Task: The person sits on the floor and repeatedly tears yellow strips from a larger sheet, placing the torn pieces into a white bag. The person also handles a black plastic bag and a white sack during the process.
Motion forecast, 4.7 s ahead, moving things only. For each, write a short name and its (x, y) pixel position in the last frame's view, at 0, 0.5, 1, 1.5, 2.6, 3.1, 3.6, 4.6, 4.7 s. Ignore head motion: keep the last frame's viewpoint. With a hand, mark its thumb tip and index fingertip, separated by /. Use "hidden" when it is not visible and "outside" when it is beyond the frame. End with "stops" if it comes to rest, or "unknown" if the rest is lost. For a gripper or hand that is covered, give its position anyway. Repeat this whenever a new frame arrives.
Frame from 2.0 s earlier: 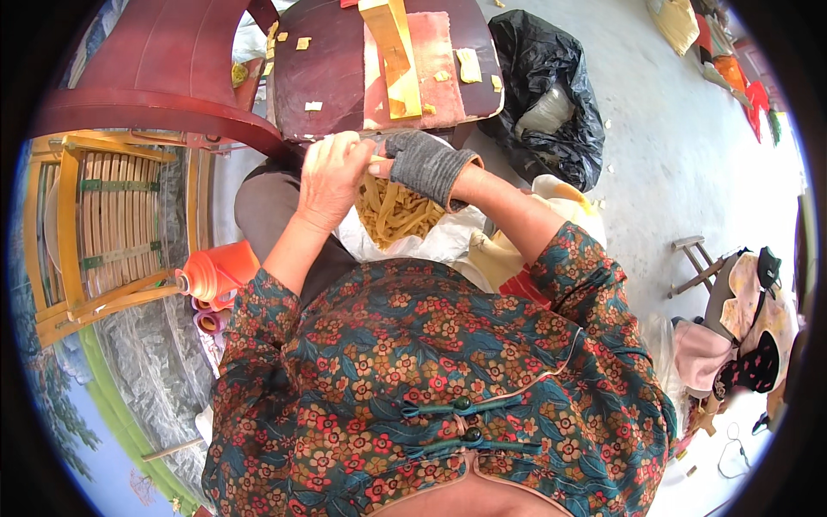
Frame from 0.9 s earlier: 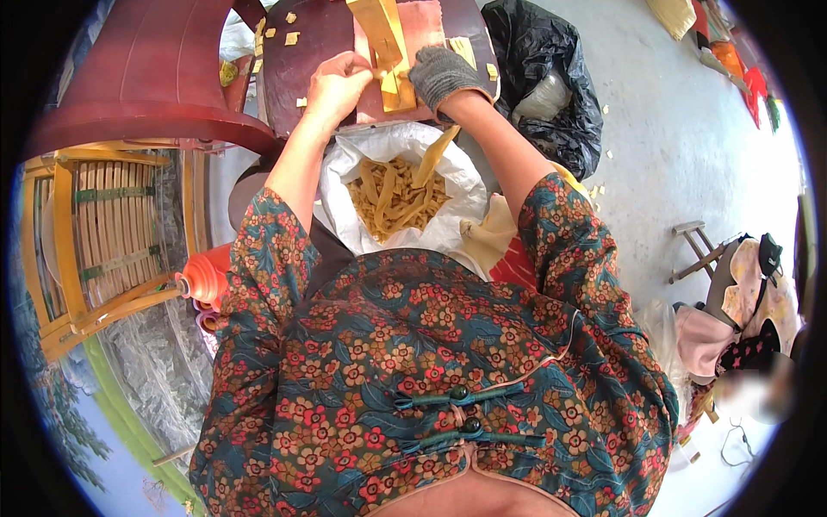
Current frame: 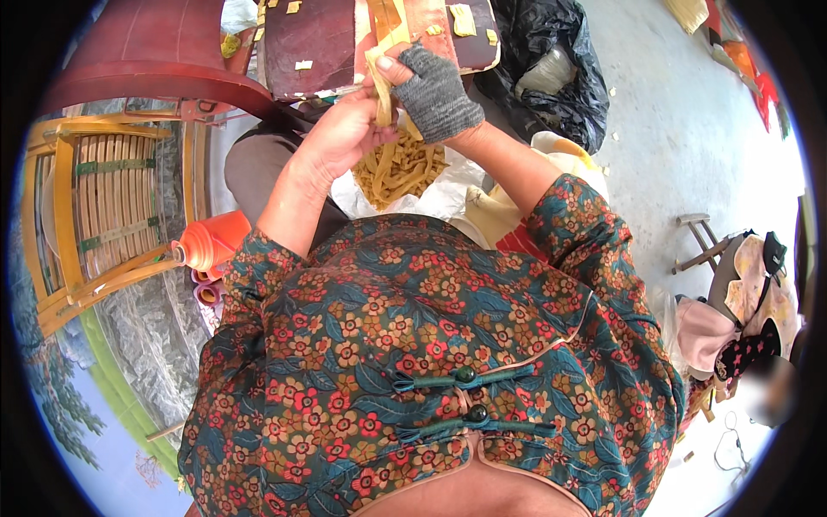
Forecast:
long yellow strip: (382, 93) (358, 78) (366, 77) (401, 62) (361, 100) (390, 26) (407, 36) (380, 68) (379, 67)
left hand: (384, 100)/(398, 96) (359, 73)/(363, 63) (355, 66)/(356, 59) (380, 65)/(385, 59) (355, 98)/(350, 88) (362, 28)/(366, 25) (375, 37)/(369, 40) (364, 86)/(379, 76) (354, 82)/(368, 66)
right hand: (379, 75)/(382, 75) (365, 75)/(372, 88) (371, 64)/(369, 83) (414, 18)/(408, 41) (366, 110)/(378, 114) (400, 32)/(420, 32) (426, 48)/(428, 39) (384, 54)/(387, 66) (384, 52)/(385, 67)

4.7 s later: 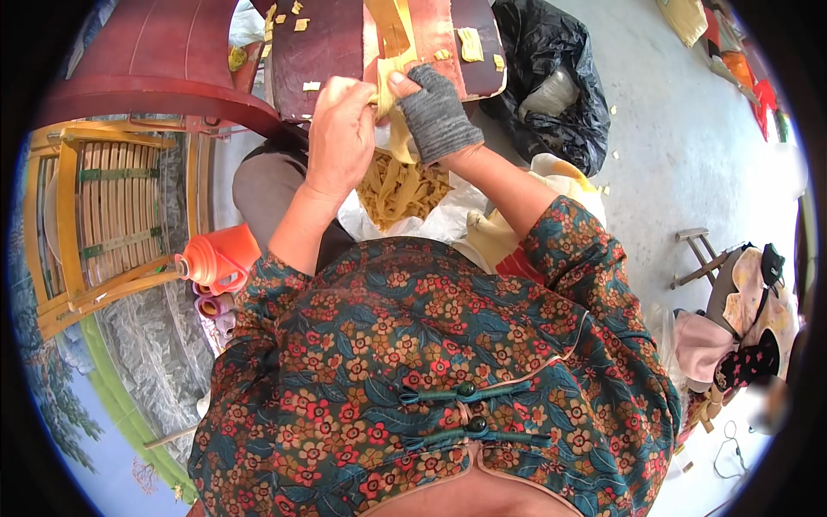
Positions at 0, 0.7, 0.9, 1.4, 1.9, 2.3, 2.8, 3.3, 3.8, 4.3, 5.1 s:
long yellow strip: (386, 93) (358, 92) (363, 86) (391, 79) (385, 77) (379, 123) (395, 55) (396, 42) (371, 95) (391, 116) (366, 113)
left hand: (362, 107)/(376, 91) (352, 104)/(366, 85) (350, 92)/(353, 78) (389, 93)/(395, 82) (352, 94)/(346, 73) (367, 127)/(374, 111) (376, 60)/(384, 58) (378, 43)/(381, 44) (387, 129)/(411, 142) (361, 113)/(374, 108) (365, 110)/(369, 106)
right hand: (391, 78)/(393, 92) (374, 106)/(393, 106) (361, 105)/(371, 102) (399, 81)/(407, 89) (412, 60)/(425, 72) (377, 133)/(392, 140) (407, 65)/(413, 66) (411, 50)/(418, 49) (382, 106)/(385, 96) (396, 98)/(384, 113) (372, 134)/(378, 118)

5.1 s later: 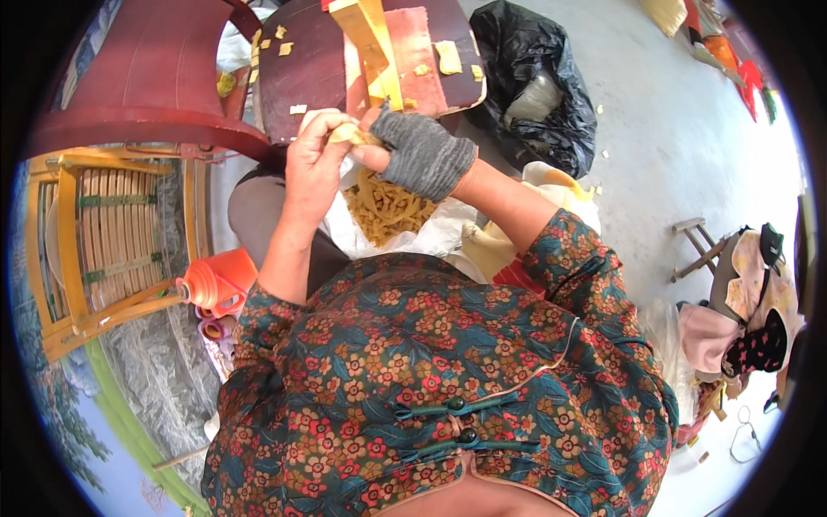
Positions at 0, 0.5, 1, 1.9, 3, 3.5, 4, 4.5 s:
long yellow strip: (351, 134) (358, 125) (379, 101) (345, 169) (401, 77) (350, 109) (356, 135) (357, 125)
left hand: (350, 131)/(354, 127) (356, 119)/(357, 115) (338, 108)/(343, 106) (331, 165)/(335, 154) (359, 85)/(358, 82) (347, 103)/(354, 97) (348, 105)/(364, 118) (369, 154)/(369, 150)
right hand: (358, 155)/(364, 138) (363, 126)/(371, 138) (423, 52)/(409, 78) (353, 180)/(366, 172) (419, 93)/(417, 85) (359, 111)/(370, 139) (345, 157)/(361, 151) (368, 151)/(364, 135)

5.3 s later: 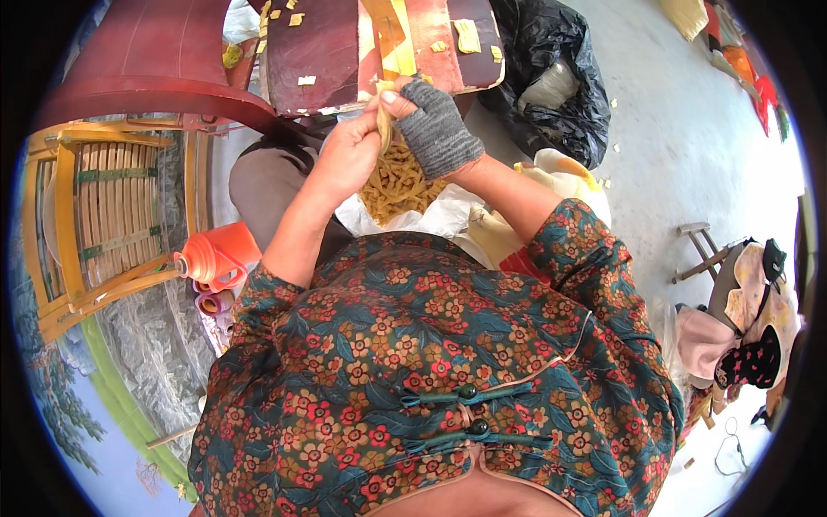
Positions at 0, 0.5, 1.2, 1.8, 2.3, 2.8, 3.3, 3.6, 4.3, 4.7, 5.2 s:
long yellow strip: (385, 116) (359, 105) (366, 89) (399, 87) (370, 114) (390, 58) (394, 37) (431, 126) (372, 105) (386, 106) (360, 100)
left hand: (387, 131)/(400, 132) (358, 102)/(362, 90) (355, 94)/(365, 83) (365, 104)/(372, 101) (353, 121)/(368, 96) (362, 63)/(374, 61) (368, 40)/(372, 39) (372, 82)/(369, 77) (376, 107)/(390, 103) (375, 116)/(381, 105) (360, 99)/(362, 90)
right hand: (382, 93)/(377, 104) (362, 129)/(369, 113) (375, 91)/(378, 103) (420, 37)/(429, 64) (365, 120)/(383, 135) (390, 62)/(406, 67) (397, 40)/(414, 39) (418, 66)/(418, 58) (371, 117)/(367, 129) (383, 87)/(384, 92) (365, 108)/(380, 118)

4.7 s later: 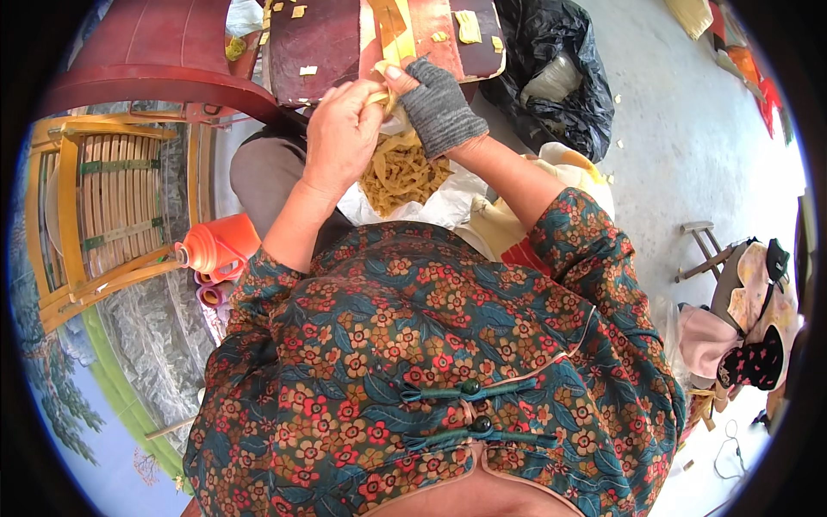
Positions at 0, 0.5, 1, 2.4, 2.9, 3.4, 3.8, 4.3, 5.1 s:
long yellow strip: (386, 93) (361, 86) (366, 77) (376, 116) (357, 110) (392, 31) (437, 131) (355, 111) (383, 102)
left hand: (375, 102)/(382, 92) (360, 85)/(363, 77) (356, 79)/(360, 60) (378, 126)/(375, 98) (347, 102)/(349, 89) (372, 30)/(373, 29) (378, 42)/(377, 43) (371, 101)/(393, 108) (367, 82)/(377, 65)
right hand: (384, 74)/(385, 79) (365, 93)/(380, 104) (377, 88)/(368, 71) (366, 100)/(380, 108) (356, 123)/(361, 114) (407, 40)/(419, 38) (414, 53)/(427, 49) (368, 119)/(367, 102) (377, 77)/(374, 100)

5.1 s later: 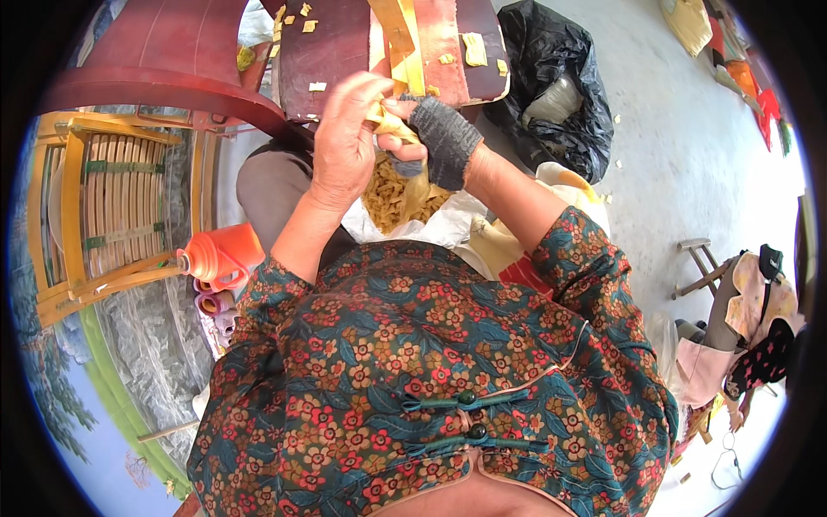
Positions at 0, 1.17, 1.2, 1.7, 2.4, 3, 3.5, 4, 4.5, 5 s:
long yellow strip: (392, 124) (402, 83) (401, 83) (386, 131) (395, 68) (406, 54) (422, 114) (386, 108) (393, 125) (357, 153)
left hand: (376, 103)/(387, 87) (363, 93)/(369, 86) (359, 91)/(364, 84) (371, 141)/(385, 112) (374, 72)/(385, 65) (387, 52)/(388, 55) (365, 83)/(380, 77) (382, 130)/(394, 114) (390, 140)/(392, 144) (367, 135)/(382, 133)
right hand: (386, 99)/(383, 121) (433, 47)/(427, 67) (438, 42)/(433, 62) (377, 142)/(396, 150) (413, 78)/(416, 70) (415, 65)/(423, 61) (409, 71)/(413, 80) (371, 128)/(400, 117) (384, 94)/(395, 128) (366, 162)/(365, 147)

